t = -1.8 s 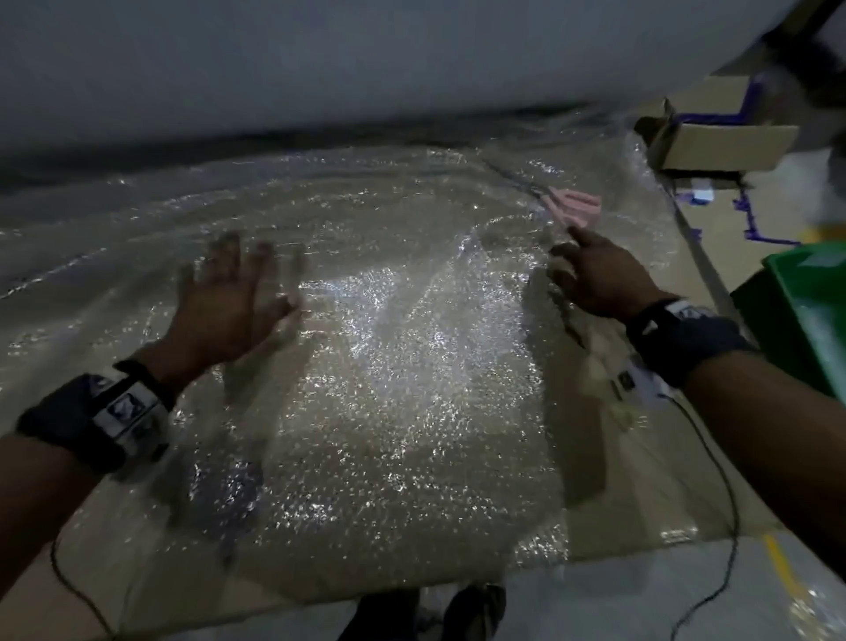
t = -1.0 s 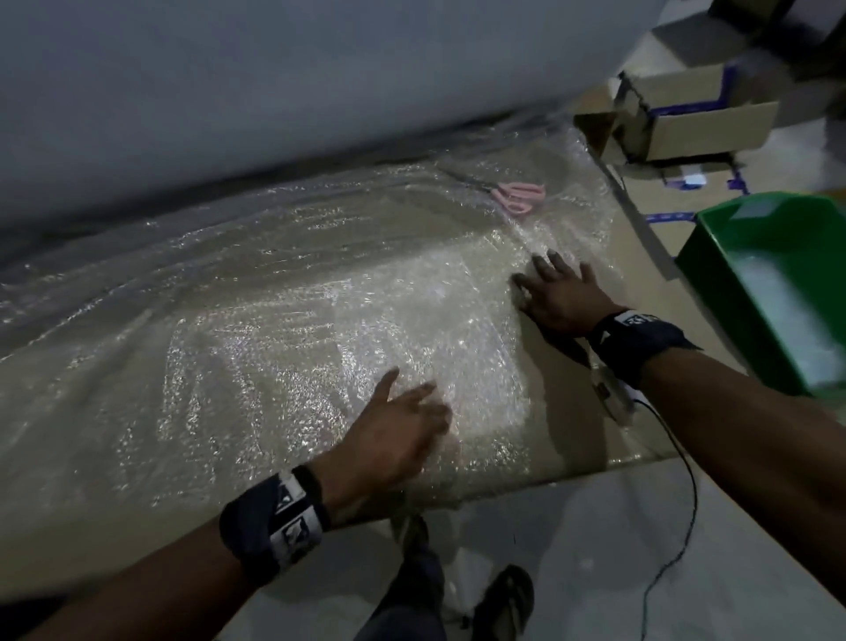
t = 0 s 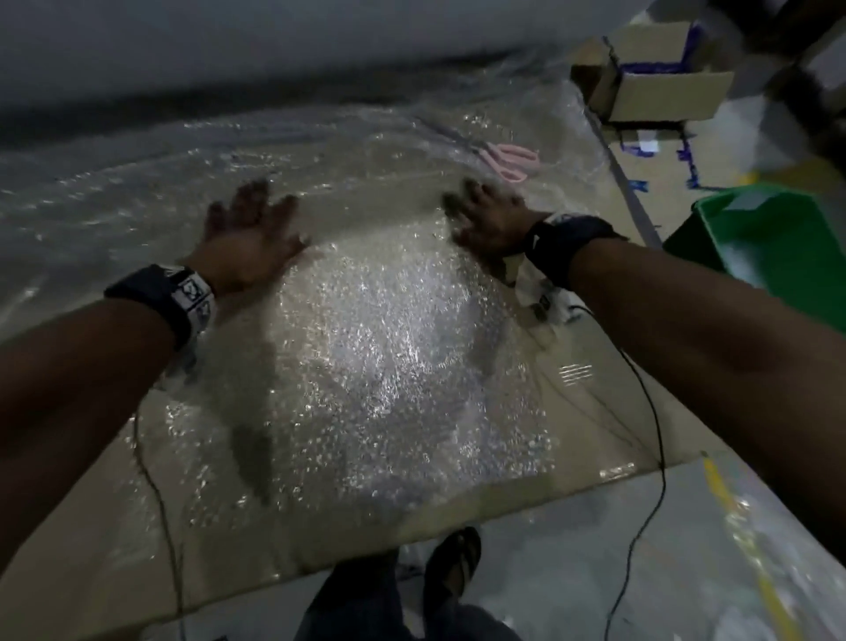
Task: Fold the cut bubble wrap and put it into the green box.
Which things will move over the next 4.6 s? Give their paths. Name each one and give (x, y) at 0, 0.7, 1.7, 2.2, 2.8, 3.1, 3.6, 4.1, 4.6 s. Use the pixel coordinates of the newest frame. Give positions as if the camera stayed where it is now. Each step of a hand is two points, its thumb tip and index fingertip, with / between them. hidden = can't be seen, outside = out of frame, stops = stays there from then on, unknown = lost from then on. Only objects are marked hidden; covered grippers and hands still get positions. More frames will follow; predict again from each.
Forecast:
small cut bubble wrap piece: (416, 377) (424, 336) (420, 328) (442, 365) (424, 379) (429, 388) (425, 388) (430, 376) (425, 385)
large bubble wrap sheet: (238, 284) (222, 310) stops
left hand: (304, 243)/(290, 200) (490, 504)/(474, 427) (451, 490)/(467, 441) (401, 435)/(394, 372) (395, 385)/(339, 292) (396, 389)/(337, 295) (402, 387)/(353, 296) (472, 463)/(443, 359) (505, 375)/(457, 300)
right hand: (451, 233)/(448, 193) (590, 411)/(594, 397) (564, 484)/(570, 437) (594, 496)/(592, 476) (501, 294)/(512, 292) (515, 295)/(520, 293) (535, 283)/(538, 261) (564, 408)/(577, 401) (528, 241)/(517, 184)

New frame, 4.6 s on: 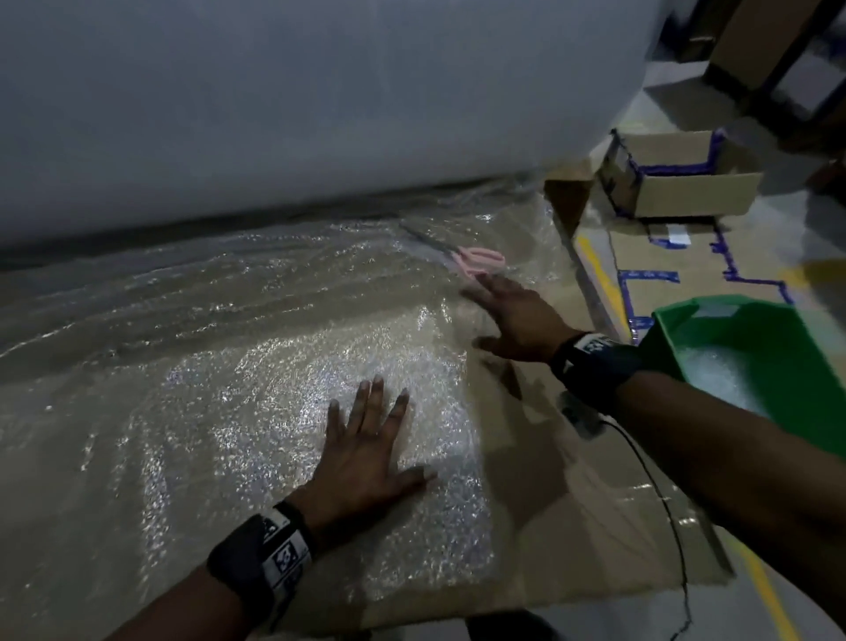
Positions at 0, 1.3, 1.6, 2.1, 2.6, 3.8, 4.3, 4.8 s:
pink-handled scissors: (460, 255) (460, 255) (460, 255) (458, 255) (460, 257) (481, 212) (573, 281) (541, 380)
small cut bubble wrap piece: (394, 469) (386, 486) (403, 478) (403, 467) (386, 459) (392, 473) (371, 487) (371, 487)
left hand: (433, 470)/(402, 392) (432, 477)/(395, 390) (438, 456)/(403, 396) (462, 407)/(437, 375) (457, 415)/(436, 375) (455, 416)/(432, 377) (514, 336)/(477, 320) (539, 359)/(508, 350)
right hand: (478, 341)/(469, 291) (495, 360)/(462, 331) (489, 296)/(476, 292) (468, 259)/(495, 258) (479, 253)/(500, 253) (500, 191)/(513, 193) (656, 289)/(609, 301) (600, 389)/(578, 398)

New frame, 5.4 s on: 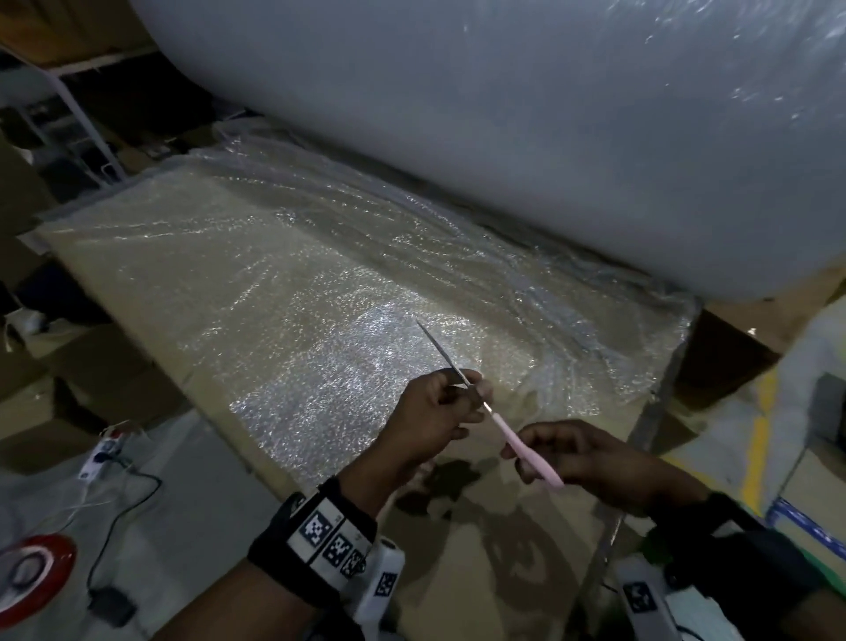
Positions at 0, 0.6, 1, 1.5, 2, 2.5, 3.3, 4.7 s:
pink-handled scissors: (494, 415) (561, 418) (567, 419) (567, 424) (544, 399) (535, 402) (537, 400) (525, 393)
left hand: (486, 383)/(481, 381) (460, 402)/(448, 362) stops
right hand: (532, 469)/(511, 458) (587, 452)/(590, 467) (596, 445)/(607, 467) (586, 438)/(612, 461) (557, 411)/(572, 444) (542, 409)/(573, 448) (547, 413)/(576, 440) (539, 402)/(548, 434)

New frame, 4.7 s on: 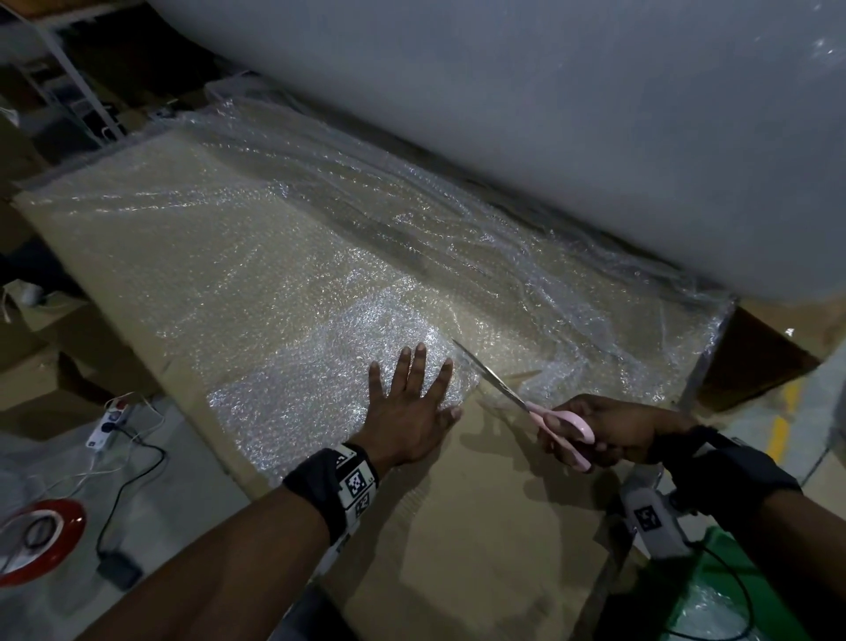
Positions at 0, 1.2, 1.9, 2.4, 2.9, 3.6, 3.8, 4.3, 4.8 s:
pink-handled scissors: (526, 406) (506, 398) (502, 387) (501, 387) (494, 379) (487, 376) (486, 376) (492, 370) (474, 361)
small cut bubble wrap piece: (324, 390) (327, 390) (329, 391) (327, 392) (329, 395) (328, 395) (327, 396) (337, 402) (344, 407)
left hand: (457, 405)/(446, 361) (454, 404)/(444, 361) (455, 407)/(444, 361) (456, 406)/(444, 362) (457, 406)/(446, 361) (456, 407)/(444, 362) (455, 406)/(444, 362) (443, 366)/(423, 325) (421, 364)/(396, 322)
right hand: (541, 416)/(549, 450) (513, 408)/(528, 441) (517, 411)/(520, 430) (511, 407)/(521, 428) (516, 397)/(513, 418) (507, 406)/(520, 417) (504, 400)/(513, 416) (501, 375)/(505, 408) (482, 372)/(492, 401)

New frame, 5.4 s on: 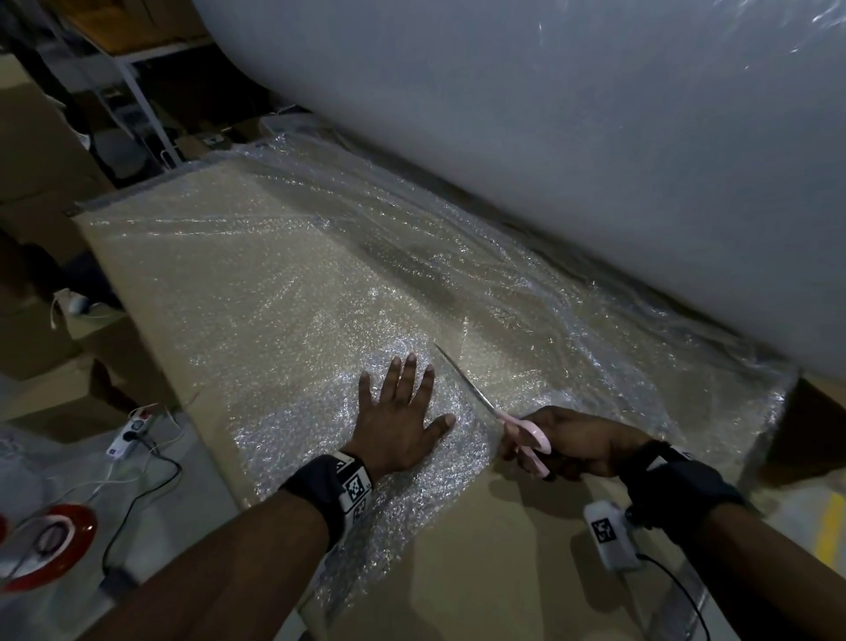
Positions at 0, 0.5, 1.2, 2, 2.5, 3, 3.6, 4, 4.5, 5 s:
pink-handled scissors: (498, 414) (499, 415) (510, 418) (482, 390) (481, 390) (476, 394) (475, 392) (469, 383) (466, 381) (469, 368)
right hand: (507, 432)/(509, 457) (503, 435)/(515, 456) (518, 428)/(529, 460) (488, 388)/(487, 427) (486, 386)/(483, 427) (478, 411)/(484, 435) (476, 404)/(487, 433) (472, 382)/(473, 419) (466, 391)/(471, 420) (471, 361)/(475, 403)

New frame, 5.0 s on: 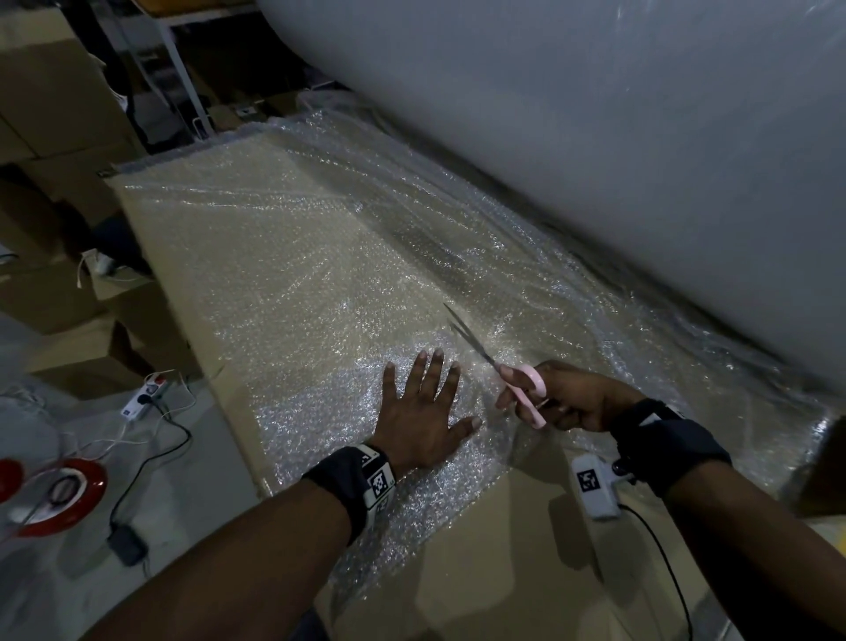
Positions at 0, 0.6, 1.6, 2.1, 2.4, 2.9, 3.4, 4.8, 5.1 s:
pink-handled scissors: (500, 370) (602, 445) (328, 455) (198, 476) (128, 525) (55, 489) (73, 476) (79, 466) (99, 460)
large bubble wrap sheet: (370, 278) (370, 278) (280, 237) (254, 236) (248, 234) (238, 230) stops
left hand: (475, 416)/(452, 364) (476, 416)/(452, 362) (246, 372)/(295, 343) (211, 409)/(268, 372) unknown
right hand: (504, 364)/(501, 406) (617, 462)/(602, 493) (276, 444)/(303, 477) (148, 496)/(134, 530) outside (0, 485)/(26, 518) (20, 479)/(34, 511) (8, 465)/(61, 491) (47, 456)/(71, 486)

